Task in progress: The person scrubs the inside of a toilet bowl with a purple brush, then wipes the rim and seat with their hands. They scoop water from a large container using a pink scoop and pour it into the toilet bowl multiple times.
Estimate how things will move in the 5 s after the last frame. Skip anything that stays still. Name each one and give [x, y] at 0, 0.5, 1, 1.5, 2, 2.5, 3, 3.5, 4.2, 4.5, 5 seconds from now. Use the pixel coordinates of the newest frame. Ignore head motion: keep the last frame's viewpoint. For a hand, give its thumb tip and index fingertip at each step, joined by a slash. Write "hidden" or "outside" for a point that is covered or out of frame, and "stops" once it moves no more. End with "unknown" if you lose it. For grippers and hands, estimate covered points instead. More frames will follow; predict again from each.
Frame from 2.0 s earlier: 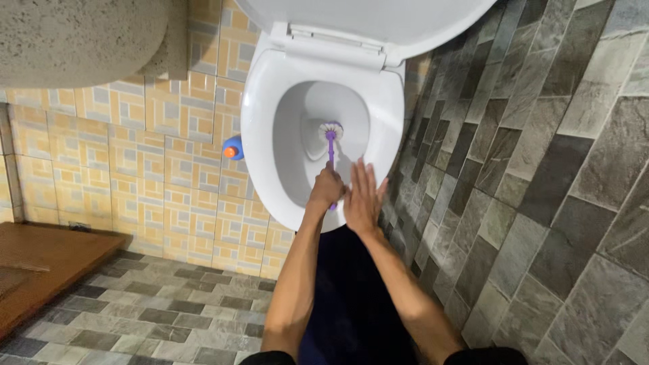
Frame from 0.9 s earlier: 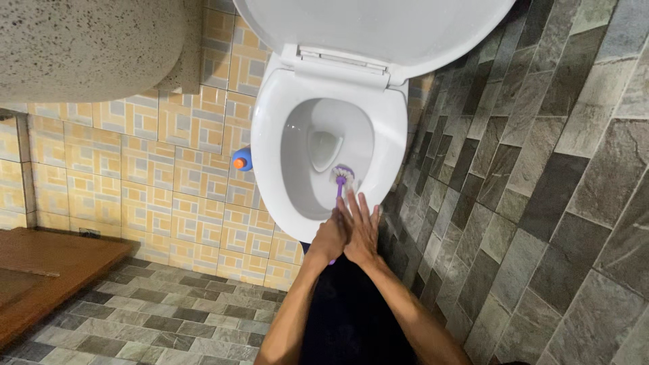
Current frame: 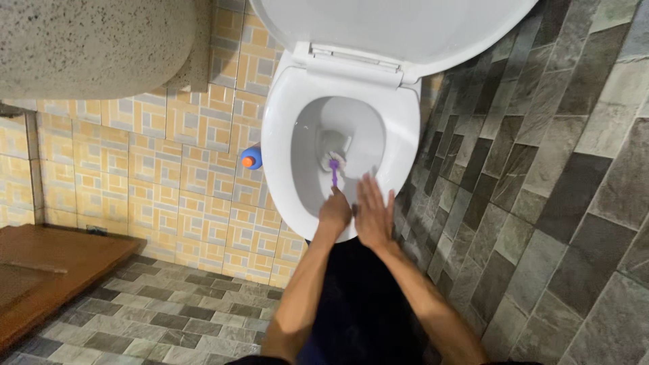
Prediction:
purple toilet brush: [335, 180] [335, 205] [354, 194] [346, 207] [337, 186] [332, 204] [333, 205] [334, 196] [314, 208] [317, 171] [312, 183]
left hand: [348, 207]/[329, 191] [341, 234]/[331, 218] [347, 225]/[356, 227] [349, 248]/[351, 232] [332, 227]/[319, 210] [334, 231]/[325, 213] [356, 241]/[343, 216] [316, 218]/[300, 200] [298, 195]/[278, 177] [299, 194]/[283, 175] [299, 179]/[289, 156]
right hand: [354, 207]/[361, 181] [345, 230]/[348, 203] [345, 210]/[352, 200] [355, 236]/[357, 224] [345, 208]/[346, 199] [346, 225]/[348, 219] [346, 222]/[349, 218] [347, 218]/[348, 213] [321, 217]/[321, 205] [320, 188]/[320, 176] [317, 191]/[316, 181]

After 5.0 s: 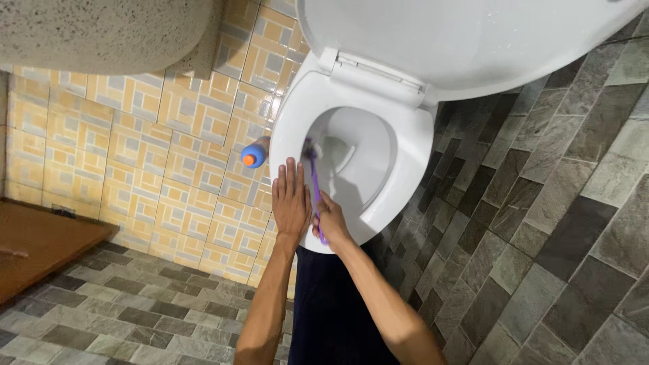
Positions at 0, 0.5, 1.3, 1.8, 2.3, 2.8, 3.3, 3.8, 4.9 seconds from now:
purple toilet brush: [316, 190] [312, 196] [330, 214] [263, 173] [227, 112] [241, 109] [230, 105] [239, 116] [239, 116]
white toilet seat: [287, 151] [287, 151] [287, 151] [287, 151] [287, 151] [287, 151] [287, 151] [287, 151] [262, 174]
left hand: [305, 186]/[299, 161] [314, 206]/[302, 182] [314, 216]/[305, 199] [276, 190]/[290, 174] [215, 129]/[237, 115] [233, 130]/[255, 128] [226, 137]/[246, 133] [261, 184]/[246, 168] [284, 253]/[263, 219]
right hand: [320, 199]/[319, 188] [316, 205]/[312, 194] [332, 238]/[331, 219] [286, 219]/[282, 192] [236, 129]/[238, 122] [255, 140]/[254, 117] [243, 144]/[235, 108] [261, 179]/[271, 148] [313, 290]/[315, 271]

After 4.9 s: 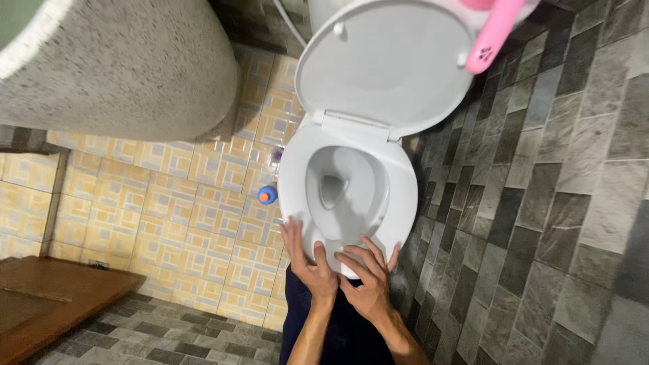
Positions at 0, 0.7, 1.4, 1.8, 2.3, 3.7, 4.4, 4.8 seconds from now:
white toilet seat: [293, 198] [277, 161] [248, 130] [250, 119] [250, 121] [274, 106] [302, 95] [301, 91]
left hand: [314, 240]/[299, 220] [326, 190]/[331, 168] [299, 109]/[298, 87] [310, 74]/[294, 50] [299, 115]/[309, 65] [350, 110]/[370, 65] [400, 110]/[421, 83] [392, 98]/[400, 65]
right hand: [336, 273]/[335, 257] [338, 211]/[353, 199] [310, 160]/[338, 115] [315, 145]/[349, 89] [331, 149]/[353, 86] [362, 117]/[394, 92] [435, 130]/[428, 121] [419, 101]/[428, 84]

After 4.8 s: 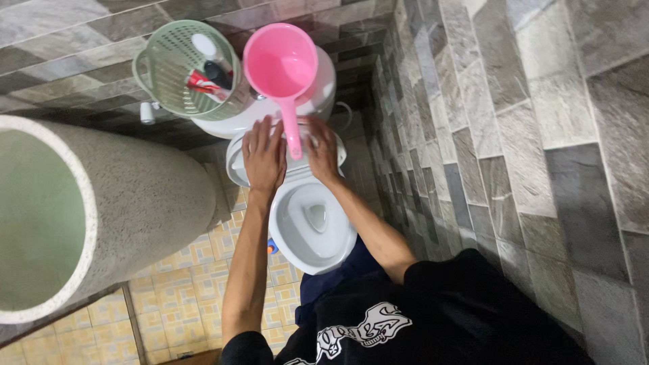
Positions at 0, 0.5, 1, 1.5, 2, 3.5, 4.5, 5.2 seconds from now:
white toilet seat: [235, 164] [229, 171] [225, 170] [227, 174] [233, 164] stops
left hand: [284, 145]/[278, 124] [241, 143]/[242, 128] [224, 145]/[229, 129] [223, 155]/[225, 139] [222, 167]/[228, 157] [278, 142]/[260, 124] [275, 142]/[253, 125] [272, 155]/[247, 142]
right hand: [307, 134]/[309, 119] [277, 144]/[268, 122] [243, 144]/[228, 122] [239, 148]/[226, 127] [239, 167]/[221, 144] [308, 137]/[305, 107] [292, 146]/[279, 120] [310, 149]/[312, 118]

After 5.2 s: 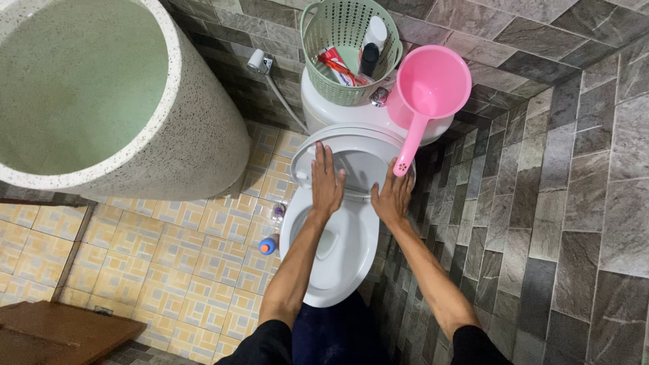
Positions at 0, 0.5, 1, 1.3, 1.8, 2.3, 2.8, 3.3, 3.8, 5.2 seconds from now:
left hand: [345, 170]/[329, 145] [347, 163]/[332, 139] [341, 166]/[327, 146] [343, 171]/[325, 156] [309, 161]/[301, 162] [311, 155]/[304, 162] [300, 161]/[303, 163] [305, 150]/[304, 159] [315, 146]/[331, 133] [315, 149]/[320, 142]
right hand: [374, 182]/[396, 157] [367, 175]/[395, 152] [370, 179]/[401, 157] [357, 179]/[395, 161] [405, 185]/[399, 180] [403, 179]/[396, 173] [408, 169]/[399, 163] [402, 170]/[392, 165] [406, 162]/[397, 146] [387, 145]/[371, 131]

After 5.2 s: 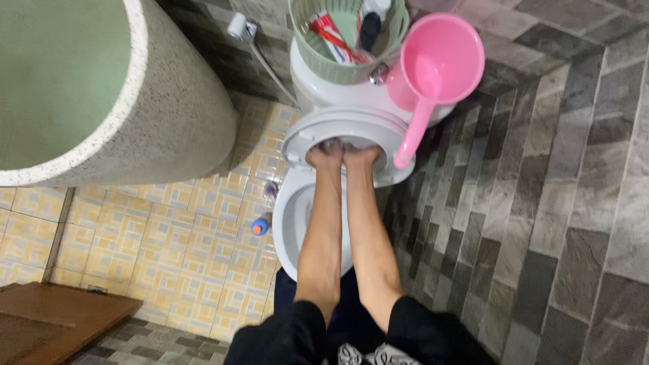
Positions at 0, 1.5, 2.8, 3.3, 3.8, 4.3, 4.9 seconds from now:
left hand: [306, 138]/[312, 130] [357, 200]/[353, 184] [381, 234]/[381, 214] [385, 230]/[386, 210] [385, 228]/[386, 209] [387, 222]/[389, 205] [383, 228]/[376, 213]
right hand: [384, 134]/[367, 118] [354, 205]/[364, 188] [360, 229]/[383, 216] [364, 224]/[388, 212] [366, 223]/[388, 212] [374, 217]/[392, 206] [369, 221]/[385, 208]

